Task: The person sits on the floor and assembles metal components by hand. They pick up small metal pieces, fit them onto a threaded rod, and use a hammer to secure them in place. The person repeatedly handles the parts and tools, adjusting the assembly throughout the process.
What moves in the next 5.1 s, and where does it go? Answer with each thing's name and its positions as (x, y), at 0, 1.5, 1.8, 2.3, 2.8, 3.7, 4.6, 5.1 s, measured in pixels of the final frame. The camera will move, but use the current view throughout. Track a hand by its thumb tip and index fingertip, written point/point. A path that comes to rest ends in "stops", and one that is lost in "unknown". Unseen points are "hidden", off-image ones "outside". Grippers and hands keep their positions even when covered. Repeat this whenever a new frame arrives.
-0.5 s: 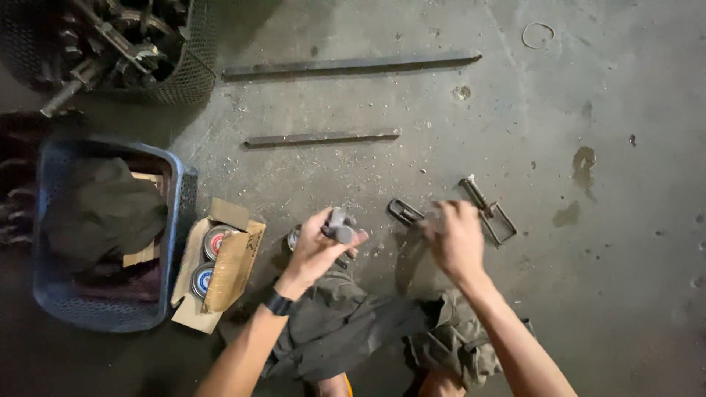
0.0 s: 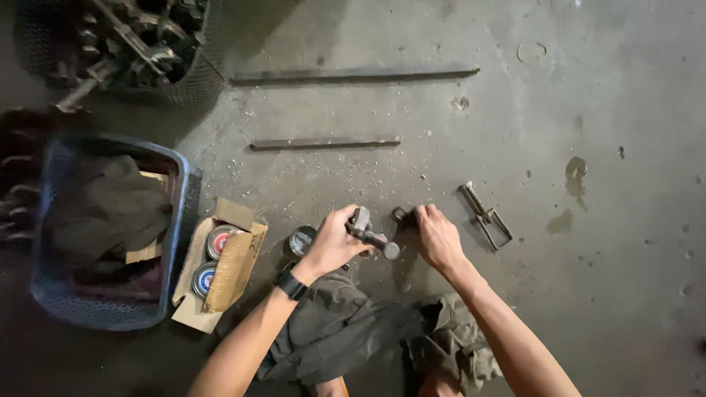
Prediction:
curved metal clamp with hinged rods: (367, 229) (418, 229) (394, 200) (406, 267) (401, 263) (379, 152) (404, 208) (419, 216)
dark metal loop bracket with bolt: (408, 218) (457, 303) (443, 230) (453, 323) (420, 327) (415, 147) (442, 263) (444, 281)
left hand: (377, 243)/(357, 231) (423, 225)/(412, 223) (405, 181)/(387, 187) (397, 267)/(393, 254) (412, 265)/(396, 250) (388, 153)/(380, 147) (380, 236)/(369, 219) (426, 257)/(437, 240)
right hand: (420, 229)/(426, 209) (457, 313)/(439, 292) (458, 227)/(448, 227) (440, 351)/(406, 317) (417, 350)/(414, 341) (435, 147)/(420, 151) (418, 250)/(411, 261) (437, 265)/(422, 283)

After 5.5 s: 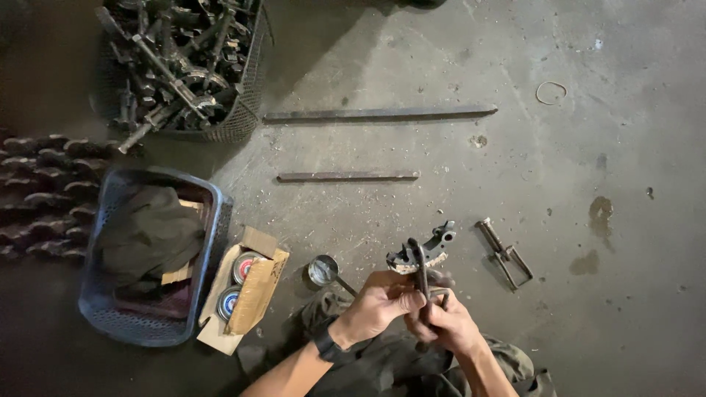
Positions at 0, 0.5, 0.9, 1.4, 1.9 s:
curved metal clamp with hinged rods: (419, 260) (380, 232) (358, 241) (82, 88) (105, 114)
dark metal loop bracket with bolt: (432, 314) (581, 137) (536, 116) stops
metal U-bracket with threaded bolt: (504, 254) (504, 254) (504, 254) (504, 254) (487, 274)
left hand: (420, 295)/(433, 278) (349, 246)/(354, 226) (329, 258)/(334, 238) (97, 115)/(93, 114) (303, 210)/(300, 183)
right hand: (434, 306)/(419, 315) (584, 150)/(593, 141) (511, 208)/(518, 191) (485, 338)/(483, 328) (490, 291)/(511, 275)

